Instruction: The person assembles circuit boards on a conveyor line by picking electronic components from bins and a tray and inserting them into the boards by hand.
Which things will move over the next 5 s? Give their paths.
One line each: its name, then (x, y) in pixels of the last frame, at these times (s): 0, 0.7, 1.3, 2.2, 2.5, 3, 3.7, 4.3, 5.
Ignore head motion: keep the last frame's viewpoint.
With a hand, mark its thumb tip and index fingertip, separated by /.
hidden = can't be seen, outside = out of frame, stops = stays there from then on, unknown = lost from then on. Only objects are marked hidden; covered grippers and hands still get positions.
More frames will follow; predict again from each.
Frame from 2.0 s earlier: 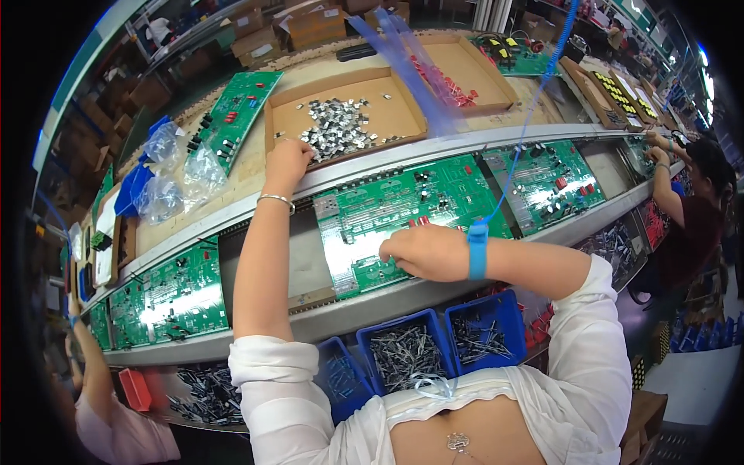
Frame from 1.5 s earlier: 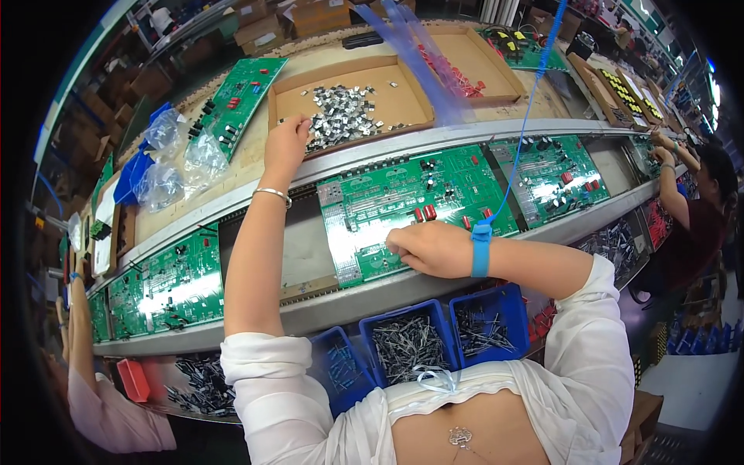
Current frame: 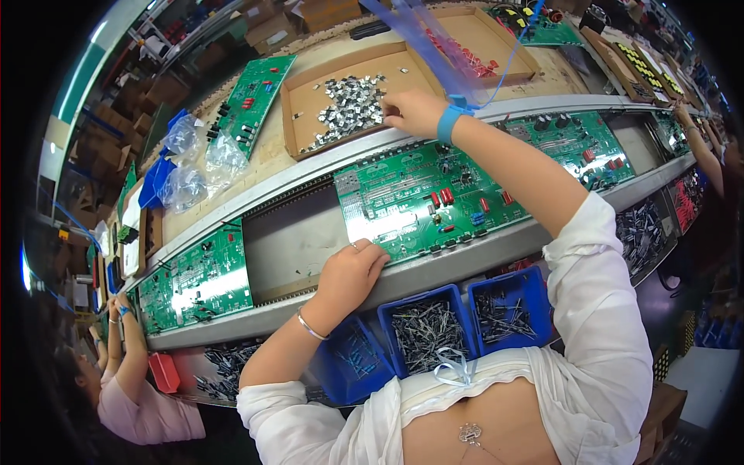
left hand: (384, 261)/(381, 258) (311, 128)/(313, 125) (312, 135)/(310, 134) (362, 286)/(362, 276) (374, 303)/(377, 291) (399, 269)/(400, 261) (411, 264)/(410, 261) (414, 267)/(418, 252) (458, 273)/(454, 257)
right hand: (388, 120)/(389, 114) (423, 241)/(417, 238) (419, 250)/(416, 246) (423, 297)/(411, 291) (600, 298)/(597, 284) (627, 274)/(631, 261) (622, 271)/(625, 264) (622, 270)/(625, 263) (637, 255)/(639, 245)

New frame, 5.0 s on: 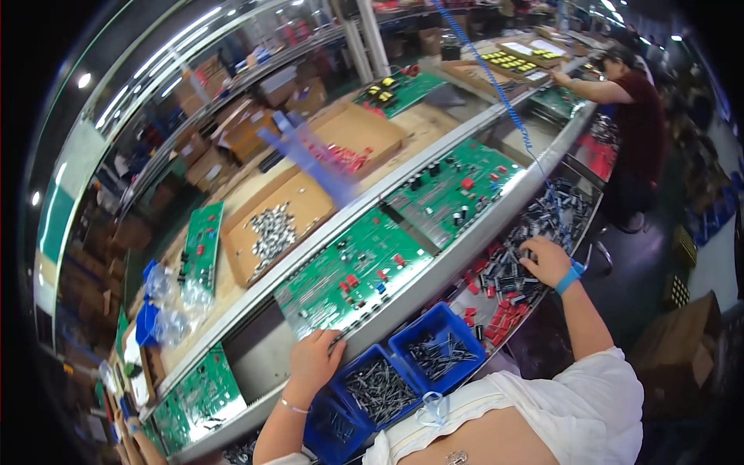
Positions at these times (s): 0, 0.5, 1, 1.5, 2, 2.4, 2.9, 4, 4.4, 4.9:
small black capacitor: (524, 255) (464, 237) (328, 325) (329, 331) stops
small black capacitor: hidden hidden hidden hidden hidden (286, 458) (266, 457) (311, 339) (314, 338) (320, 338)
left hand: (342, 345)/(338, 335) (264, 454)/(246, 443) (284, 464)/(275, 457) outside/(278, 460) (282, 464)/(276, 459) (284, 464)/(277, 459) (267, 459)/(262, 451) (303, 345)/(303, 336) (305, 346)/(306, 338) (312, 344)/(310, 339)
right hand: (525, 261)/(524, 251) (457, 250)/(447, 238) (312, 346)/(306, 340) (314, 347)/(308, 348) (318, 344)/(306, 346) (317, 343)/(307, 344) (320, 340)/(308, 342) (490, 286)/(482, 279) (500, 296)/(491, 284) (489, 309)/(479, 300)

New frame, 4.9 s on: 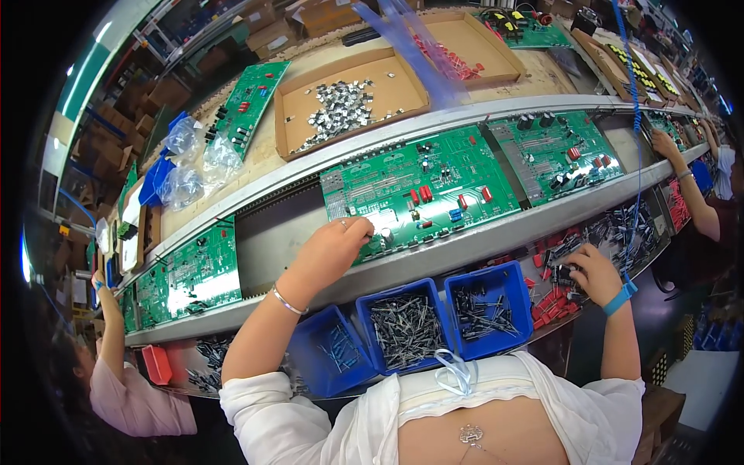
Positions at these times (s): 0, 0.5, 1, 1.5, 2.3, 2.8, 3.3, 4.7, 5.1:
black cylindrical capacitor: hidden (569, 258) (532, 255) (404, 140) (391, 144) (390, 148) (388, 148) (401, 146) (401, 146)
black cylindrical capacitor: hidden hidden hidden hidden (266, 366) (244, 360) (310, 197) (351, 158) (351, 159)
left hand: (364, 241)/(366, 234) (354, 242)/(361, 234) (369, 247)/(362, 236) (310, 326)/(303, 300) (274, 377)/(261, 359) (244, 367)/(234, 345) (298, 208)/(301, 191) (350, 160)/(352, 154) (351, 162)/(353, 155)
right hand: (572, 278)/(567, 264) (574, 267)/(569, 254) (541, 261)/(536, 246) (404, 145)/(400, 138) (384, 158)/(390, 148) (382, 154)/(398, 145) (391, 157)/(387, 146) (564, 266)/(561, 241) (562, 268)/(563, 252)

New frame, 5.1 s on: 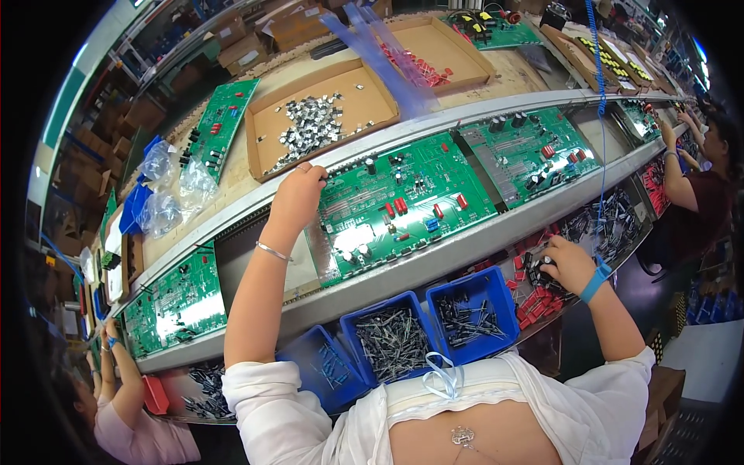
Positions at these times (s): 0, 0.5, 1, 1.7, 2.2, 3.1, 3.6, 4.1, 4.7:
black cylindrical capacitor: (546, 260) (387, 142) (349, 165) (350, 166) (353, 168) (355, 174) (351, 177) (349, 176) (344, 179)
black cylindrical capacitor: hidden hidden hidden (247, 390) (242, 376) (246, 357) (301, 260) (301, 259) (297, 252)
left hand: (322, 184)/(323, 177) (283, 271)/(289, 253) (272, 394)/(250, 377) (254, 393)/(245, 385) (243, 385)/(237, 368) (247, 362)/(243, 346) (303, 270)/(302, 251) (301, 269)/(300, 250) (297, 259)/(299, 239)
right hand: (545, 271)/(545, 255) (399, 152)/(389, 146) (349, 165)/(348, 164) (343, 169)/(349, 163) (346, 166)/(350, 161) (345, 170)/(349, 165) (341, 173)/(343, 168) (338, 173)/(341, 167) (346, 186)/(347, 177)

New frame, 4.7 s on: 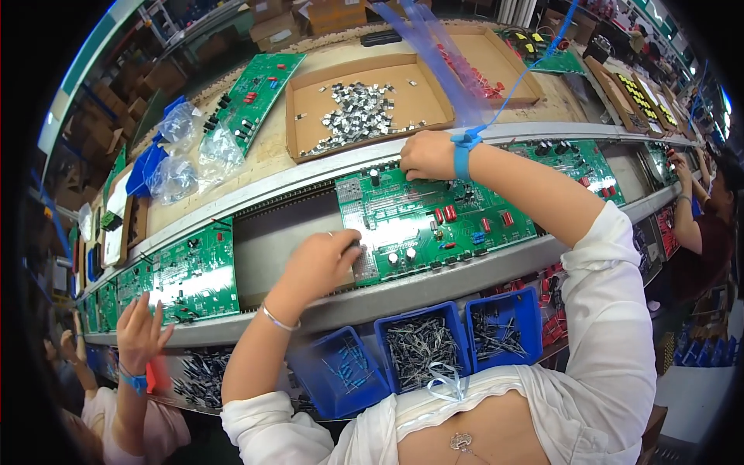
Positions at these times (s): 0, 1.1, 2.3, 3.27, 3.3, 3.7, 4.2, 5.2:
green circuit board with red components: (436, 216) (436, 216) (436, 216) (481, 214) (484, 210) (547, 188) stops
sparsely filled green circuit board: (178, 281) (178, 281) (178, 281) (171, 320) (167, 326) (197, 283) (230, 276) (223, 300)
black cylindrical capacitor: (409, 172) (433, 158) (433, 158) hidden hidden hidden hidden hidden
black cylindrical capacitor: (353, 243) (410, 156) (407, 165) hidden hidden hidden hidden hidden
handful of silver components: hidden hidden hidden hidden hidden hidden (331, 115) (136, 319)
left hand: (353, 251)/(358, 230) (402, 159)/(413, 152) (403, 172)/(405, 163) (206, 313)/(177, 300) (208, 312)/(179, 302) (240, 302)/(210, 285) (289, 319)/(263, 286) (279, 338)/(259, 310)
right hand: (413, 181)/(413, 171) (529, 321)/(526, 314) (526, 327)/(522, 321) (413, 368)/(393, 335) (421, 357)/(403, 324) (474, 246)/(475, 236) (316, 133)/(319, 104) (138, 336)/(137, 320)

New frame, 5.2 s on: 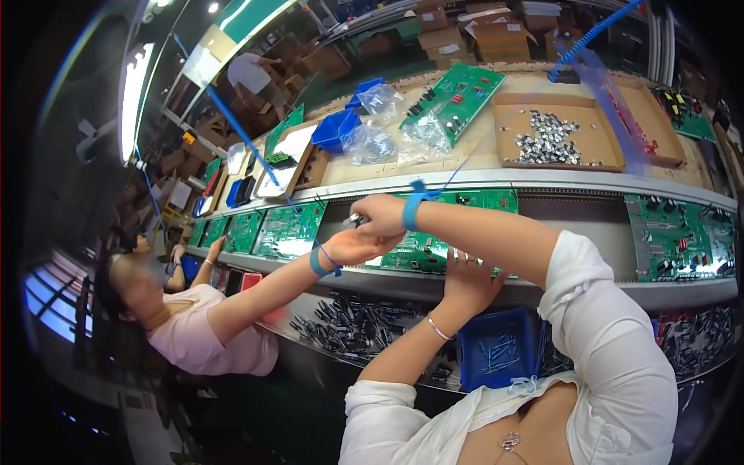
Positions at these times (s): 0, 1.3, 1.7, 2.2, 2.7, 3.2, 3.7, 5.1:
green circuit board with red components: (672, 238) (672, 238) (682, 226) (700, 220) (696, 231) stops
sparsely filled green circuit board: (448, 236) (551, 226) (571, 224) (571, 220) (587, 231) (604, 224) stops
left hand: (500, 274)/(491, 248) (611, 271)/(607, 244) (630, 267)/(624, 240) (511, 246)/(495, 235) (539, 267)/(517, 271) (534, 283)/(529, 271) (550, 327)/(550, 316) (539, 330)/(540, 325)
right hand: (355, 232)/(353, 222) (617, 349)/(620, 340) (653, 270)/(651, 267) (681, 254)/(680, 256) (575, 357)/(568, 349) (529, 345)/(524, 339) (634, 250)/(624, 238) (646, 245)/(643, 240)

